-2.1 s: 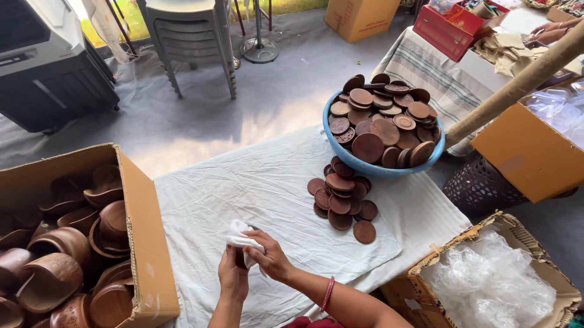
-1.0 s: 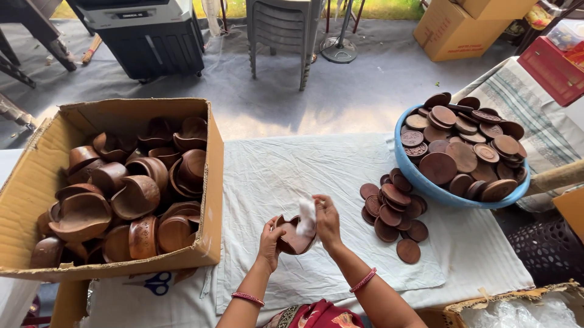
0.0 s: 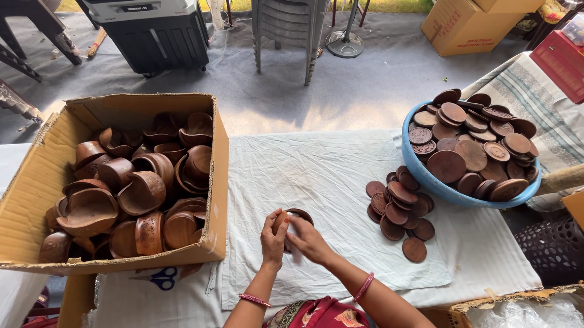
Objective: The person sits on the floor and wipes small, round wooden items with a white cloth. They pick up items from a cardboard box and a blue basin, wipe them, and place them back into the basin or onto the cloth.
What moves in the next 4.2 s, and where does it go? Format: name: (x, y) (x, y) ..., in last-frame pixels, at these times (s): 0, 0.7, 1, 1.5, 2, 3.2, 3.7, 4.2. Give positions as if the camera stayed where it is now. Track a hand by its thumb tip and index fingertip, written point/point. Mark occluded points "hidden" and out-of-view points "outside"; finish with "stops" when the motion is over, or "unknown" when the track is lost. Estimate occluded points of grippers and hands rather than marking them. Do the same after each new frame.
white wiping cloth: (307, 226) (308, 232) (299, 250) (301, 257) (308, 246) (286, 238) (293, 241) (297, 225)
wooden coaster holder: (297, 226) (284, 231) (288, 227) (277, 220) (286, 233) (287, 218) (276, 212) (286, 213)
left hand: (285, 219)/(281, 210) (282, 223)/(273, 210) (284, 225)/(276, 209) (279, 221)/(266, 204) (262, 214)/(274, 206) (246, 212)/(277, 208) (258, 212)/(264, 205) (264, 212)/(277, 203)
right hand: (289, 239)/(287, 225) (311, 222)/(309, 218) (300, 228)/(299, 225) (301, 245)/(298, 244) (293, 237)/(293, 236) (299, 246)/(291, 235) (300, 253)/(296, 243) (296, 235)/(298, 222)

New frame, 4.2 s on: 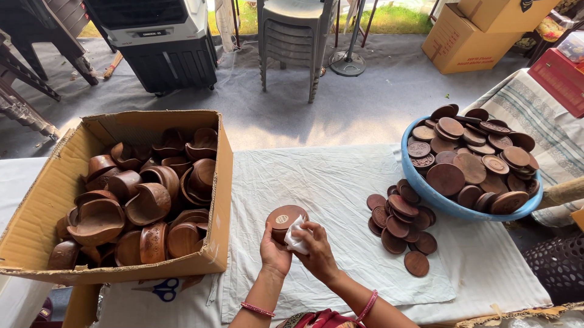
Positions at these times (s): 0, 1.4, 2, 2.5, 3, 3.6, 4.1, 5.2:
white wiping cloth: (297, 236) (312, 219) (388, 227) (385, 206) (334, 227) (312, 228) (312, 238) (327, 242)
wooden coaster holder: (287, 225) (306, 238) (283, 218) (284, 224) (283, 229) stops
round grooved wooden coaster: hidden hidden hidden hidden (324, 224) (306, 243) (306, 236) (318, 254)
left hand: (265, 224)/(278, 215) (297, 225)/(307, 220) (280, 228)/(282, 226) (288, 244)/(287, 237) (312, 234)/(312, 230) (285, 225)/(315, 221) (286, 223)/(316, 217) (301, 239)/(321, 229)
right hand: (296, 246)/(297, 233) (312, 224)/(310, 214) (382, 233)/(392, 224) (385, 208)/(388, 200) (332, 231)/(335, 219) (307, 247)/(311, 226) (311, 260)/(316, 230) (328, 263)/(325, 236)

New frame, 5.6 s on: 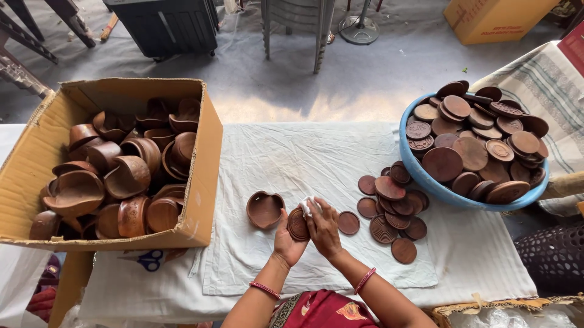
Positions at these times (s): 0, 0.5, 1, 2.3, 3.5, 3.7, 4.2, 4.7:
white wiping cloth: (309, 207) (302, 214) (318, 234) (295, 222) (292, 223) (307, 198) (312, 205) (381, 213)
round grooved wooden coaster: (298, 223) (294, 220) (298, 221) hidden (300, 219) (303, 218) (313, 224) (304, 213)
left hand: (281, 209)/(304, 203) (282, 207)/(303, 200) (290, 213)/(294, 203) (284, 208)/(292, 204) (273, 206)/(300, 200) (282, 201)/(309, 200) (309, 211)/(322, 208) (302, 215)/(295, 205)
right hand: (306, 221)/(306, 204) (301, 229)/(302, 207) (320, 211)/(314, 208) (296, 233)/(297, 218) (296, 241)/(295, 221) (305, 212)/(310, 194) (315, 205)/(316, 203) (368, 221)/(385, 207)

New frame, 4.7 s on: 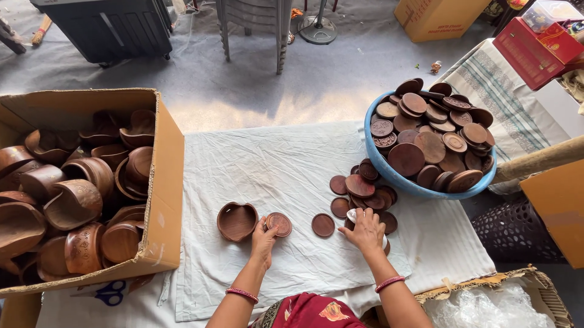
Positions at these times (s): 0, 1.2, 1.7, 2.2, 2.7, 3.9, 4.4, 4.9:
white wiping cloth: (354, 216) (279, 228) (300, 233) (277, 219) (282, 217) (283, 233) (280, 236) (282, 228)
round spiral-carved wooden coaster: hidden (271, 237) (289, 240) (278, 239) (287, 242) (280, 232) stops
left hand: (277, 227)/(268, 217) (241, 223)/(277, 207) (282, 226)/(283, 216) (252, 221)/(280, 211) (273, 223)/(291, 216) (254, 214)/(281, 209) (257, 218)/(288, 212) (257, 218)/(286, 213)
right hand: (343, 225)/(357, 210) (281, 251)/(283, 223) (297, 216)/(288, 216) (280, 235)/(279, 215) (288, 216)/(288, 214) (284, 233)/(287, 224) (279, 240)/(279, 232) (277, 243)/(277, 233)

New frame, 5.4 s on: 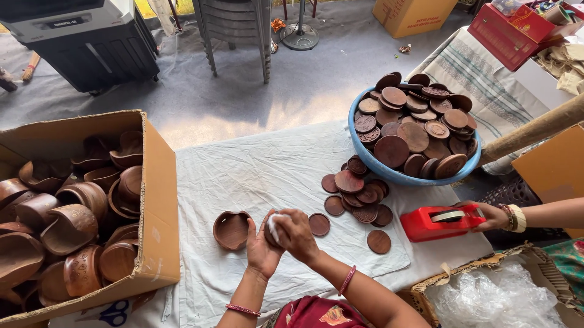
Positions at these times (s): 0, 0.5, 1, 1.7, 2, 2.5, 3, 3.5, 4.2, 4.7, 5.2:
white wiping cloth: (276, 225) hidden hidden (282, 221) (270, 232) (268, 236) (269, 238) (264, 242) (269, 226) (264, 225) (268, 219)
round spiral-carved wooden coaster: (274, 231) hidden hidden (280, 239) (272, 239) (264, 234) (261, 233) (264, 230) (268, 234) stops
left hand: (250, 219)/(275, 211) (250, 221)/(280, 212) (243, 225)/(274, 218) (257, 228)/(279, 221) (253, 227)/(281, 220) (245, 225)/(260, 215) (241, 221)/(255, 208) (239, 222)/(258, 207) (245, 221)/(268, 208) (247, 221)/(273, 210) (244, 221)/(273, 209)
right hand: (276, 227)/(274, 218) (269, 235)/(267, 227) (261, 236)/(253, 223) (280, 218)/(281, 211) (267, 240)/(268, 234) (270, 242)/(271, 229) (272, 246)/(267, 233) (267, 250)/(263, 235) (268, 243)/(260, 230) (268, 233)/(264, 229) (269, 232)/(267, 224)

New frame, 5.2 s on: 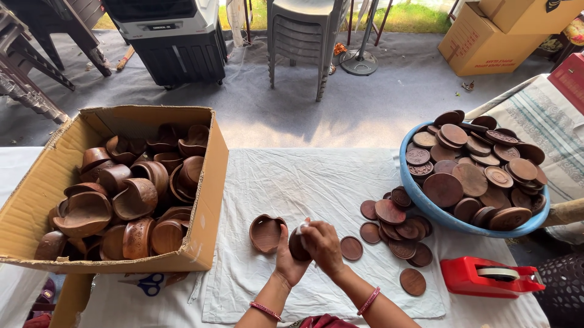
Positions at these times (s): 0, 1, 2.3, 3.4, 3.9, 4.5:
white wiping cloth: (303, 228) (306, 233) (306, 240) (299, 226) (301, 228) (318, 255)
left hand: (280, 225)/(309, 220) (272, 224)/(300, 218) (283, 225)/(302, 216) (270, 227)/(296, 217) (280, 227)/(298, 218) (299, 229)/(290, 218)
right hand: (302, 241)/(302, 232) (306, 238)/(306, 231) (298, 251)/(301, 234) (300, 239)/(298, 228) (304, 243)/(301, 230) (313, 232)/(307, 231)

